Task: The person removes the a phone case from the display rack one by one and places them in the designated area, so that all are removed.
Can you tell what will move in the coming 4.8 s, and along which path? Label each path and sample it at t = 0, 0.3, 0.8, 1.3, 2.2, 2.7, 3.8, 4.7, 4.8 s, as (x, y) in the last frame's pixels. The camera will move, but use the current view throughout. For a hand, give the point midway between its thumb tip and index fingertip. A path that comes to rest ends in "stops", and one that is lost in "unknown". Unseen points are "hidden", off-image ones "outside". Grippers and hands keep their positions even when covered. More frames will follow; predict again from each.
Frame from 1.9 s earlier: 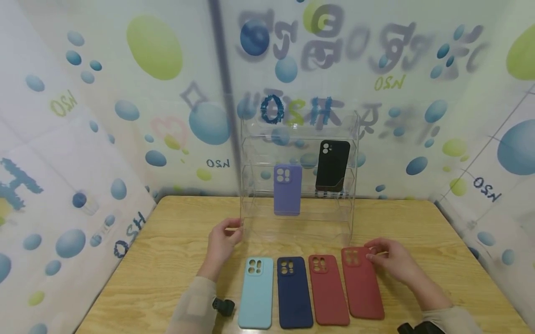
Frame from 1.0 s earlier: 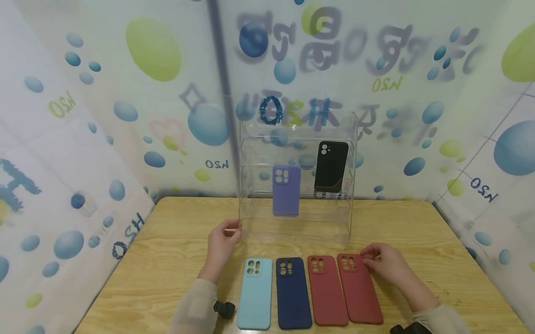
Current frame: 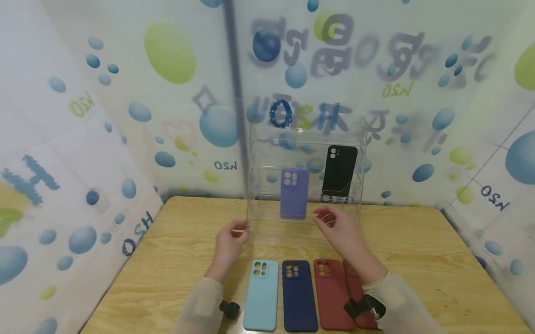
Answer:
purple phone case: (293, 194) (293, 194) (293, 194) (294, 194) (298, 195) (307, 189) (337, 218) (382, 245) (387, 247)
right hand: (310, 216) (306, 198) (303, 175) (301, 176) (307, 179) (320, 175) (351, 198) (396, 221) (402, 223)

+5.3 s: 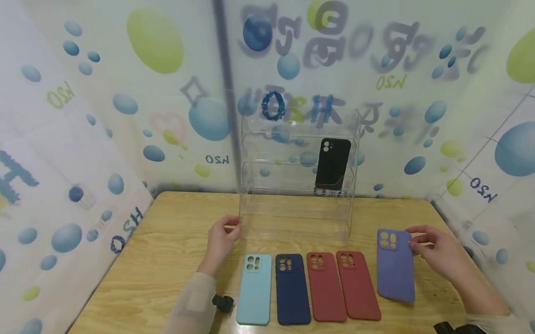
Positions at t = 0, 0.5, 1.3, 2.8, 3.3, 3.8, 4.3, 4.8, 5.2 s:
purple phone case: (395, 265) (390, 282) (389, 284) (390, 289) stops
black phone case: (333, 164) (333, 164) (333, 164) (333, 164) (333, 165) (332, 167) (332, 163) (329, 162) (342, 178)
right hand: (403, 236) (389, 252) (385, 254) (343, 158) (344, 148) (343, 148) (344, 149) (345, 147) (359, 161)

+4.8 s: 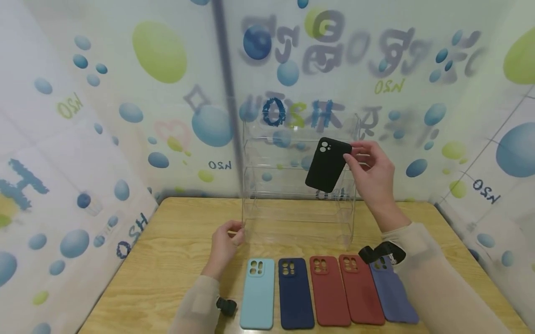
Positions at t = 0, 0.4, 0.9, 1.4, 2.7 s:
black phone case: (328, 165) (342, 181) (366, 201) (399, 228) (424, 286)
right hand: (344, 150) (358, 164) (384, 184) (413, 207) (417, 257)

